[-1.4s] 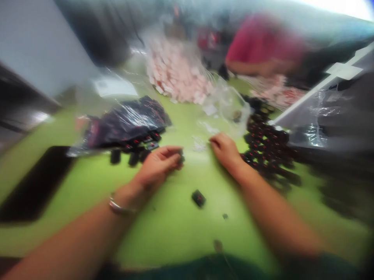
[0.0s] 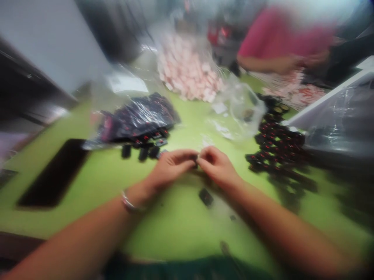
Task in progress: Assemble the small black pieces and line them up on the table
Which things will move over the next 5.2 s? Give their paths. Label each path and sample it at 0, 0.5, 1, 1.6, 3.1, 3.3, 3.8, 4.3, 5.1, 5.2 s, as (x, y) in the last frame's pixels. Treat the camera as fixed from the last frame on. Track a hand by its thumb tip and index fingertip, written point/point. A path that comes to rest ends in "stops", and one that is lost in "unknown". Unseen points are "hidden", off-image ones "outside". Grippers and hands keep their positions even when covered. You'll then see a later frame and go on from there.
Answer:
small black piece with red switch: (196, 161) (196, 162) (198, 163) (199, 164) (200, 168) (198, 188) (200, 201) stops
small black piece with red switch: hidden hidden hidden hidden hidden (162, 154) (180, 159) (182, 155) (190, 154) (190, 155)
left hand: (196, 163)/(200, 155) (198, 163)/(197, 154) (199, 165)/(199, 156) (199, 169)/(201, 161) (194, 166)/(192, 152) (169, 144)/(165, 149) (178, 160)/(185, 161) (185, 157)/(181, 150) (193, 160)/(192, 149) (194, 161)/(193, 150)
right hand: (199, 160)/(202, 162) (197, 159)/(200, 166) (201, 165)/(204, 167) (201, 165)/(204, 167) (198, 164)/(204, 174) (200, 182)/(208, 189) (224, 148)/(220, 150) (219, 147)/(216, 149) (212, 147)/(214, 149) (212, 148)/(213, 151)

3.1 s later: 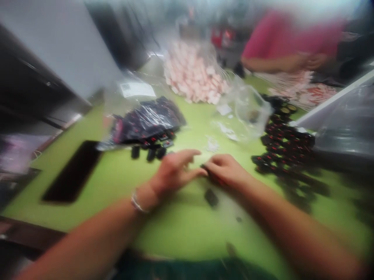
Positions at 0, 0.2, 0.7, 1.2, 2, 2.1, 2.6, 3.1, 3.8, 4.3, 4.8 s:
small black piece with red switch: (205, 169) (203, 189) (205, 201) stops
small black piece with red switch: hidden (168, 155) (186, 160) (187, 155) (195, 155) (195, 156) (196, 157) (194, 156) (192, 154) (193, 155) (200, 161)
left hand: (199, 166)/(197, 153) (175, 145)/(171, 150) (183, 161)/(190, 161) (190, 157)/(186, 151) (198, 160)/(197, 150) (199, 161)/(198, 151) (199, 161)/(198, 152) (197, 159)/(197, 150) (196, 157)/(195, 149) (196, 159)/(197, 150) (201, 165)/(204, 155)
right hand: (203, 165)/(209, 174) (205, 182)/(213, 189) (229, 149)/(225, 151) (224, 147)/(221, 150) (217, 148)/(218, 150) (216, 149)/(218, 152) (222, 154)/(220, 156) (211, 163)/(211, 167) (223, 154)/(220, 156) (222, 155)/(221, 159) (206, 160)/(206, 162)

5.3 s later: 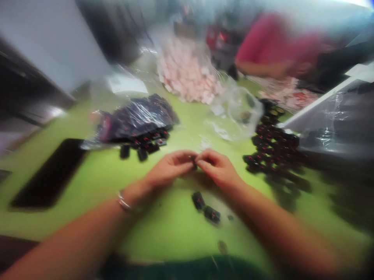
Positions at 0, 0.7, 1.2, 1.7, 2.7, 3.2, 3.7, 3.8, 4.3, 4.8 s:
small black piece with red switch: (194, 163) (196, 166) (188, 154) (194, 161) (195, 162) (196, 164) stops
left hand: (196, 166)/(198, 157) (195, 169)/(200, 160) (190, 156)/(191, 147) (194, 164)/(198, 155) (194, 164)/(197, 155) (196, 167)/(198, 158) (196, 168)/(198, 159) (197, 168)/(199, 159) stops
right hand: (198, 162)/(198, 164) (199, 165)/(204, 164) (203, 164)/(204, 167) (201, 161)/(201, 165) (197, 162)/(200, 166) (197, 165)/(203, 167) stops

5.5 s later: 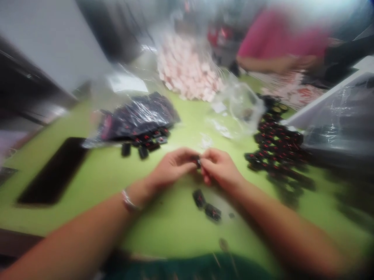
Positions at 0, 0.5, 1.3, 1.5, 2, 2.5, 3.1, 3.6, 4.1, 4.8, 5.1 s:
small black piece with red switch: (198, 163) (198, 161) (192, 210) stops
small black piece with red switch: hidden hidden (166, 138) (174, 147) (184, 149) (176, 141) (193, 157) (195, 159) (195, 160) (184, 144) (187, 148)
left hand: (198, 166)/(200, 158) (197, 164)/(198, 155) (164, 145)/(167, 143) (171, 150)/(175, 149) (183, 153)/(189, 142) (180, 142)/(180, 133) (195, 159)/(195, 149) (196, 162)/(198, 152) (197, 162)/(197, 153) (186, 147)/(185, 139) (189, 150)/(187, 142)
right hand: (199, 162)/(203, 164) (199, 157)/(201, 161) (204, 180)/(213, 186) (226, 152)/(222, 155) (213, 157)/(210, 160) (207, 156)/(205, 158) (207, 154)/(206, 156) (205, 160)/(203, 163) (204, 161)/(199, 164) (221, 143)/(217, 144) (214, 155)/(211, 157)

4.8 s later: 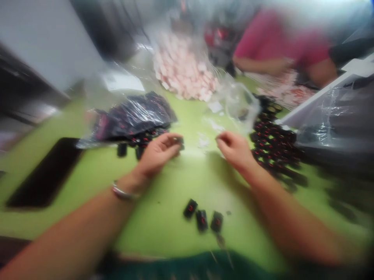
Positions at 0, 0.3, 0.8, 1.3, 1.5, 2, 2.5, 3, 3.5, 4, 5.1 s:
small black piece with red switch: (181, 143) (184, 147) (189, 155) (192, 157) (192, 157) (192, 157) (189, 155) (190, 155) (194, 159) stops
left hand: (182, 146)/(182, 138) (185, 149)/(184, 141) (191, 157)/(193, 149) (193, 160)/(195, 152) (193, 159)/(194, 152) (193, 160)/(194, 151) (191, 157)/(190, 149) (191, 157)/(192, 148) (194, 161)/(195, 153) (194, 160)/(194, 152) (196, 162)/(197, 155)
right hand: (218, 142)/(214, 143) (211, 154)/(208, 156) (206, 153)/(203, 156) (202, 158)/(198, 162) (202, 158)/(199, 162) (202, 158)/(199, 162) (199, 162)/(190, 156) (201, 156)/(197, 156) (196, 160)/(201, 164) (195, 157)/(200, 162) (198, 160)/(203, 163)

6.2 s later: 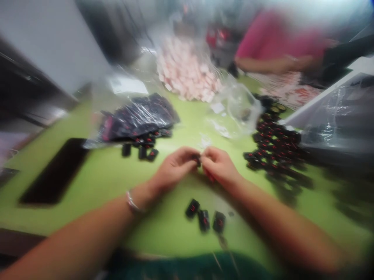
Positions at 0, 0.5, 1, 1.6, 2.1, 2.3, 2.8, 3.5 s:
small black piece with red switch: (198, 160) (201, 160) (206, 203) stops
small black piece with red switch: (153, 155) (153, 151) (154, 149) (177, 149) (182, 153) (185, 155) (188, 159) (187, 156)
left hand: (198, 163)/(199, 155) (188, 157)/(189, 147) (159, 151)/(153, 153) (177, 152)/(179, 148) (186, 156)/(188, 153) (188, 152)/(190, 151) (191, 157)/(194, 150) (190, 155)/(191, 148)
right hand: (201, 159)/(205, 163) (198, 159)/(202, 166) (213, 163)/(216, 169) (219, 149)/(216, 152) (215, 151)/(213, 154) (214, 152)/(213, 154) (213, 153)/(212, 155) (200, 171)/(200, 173)

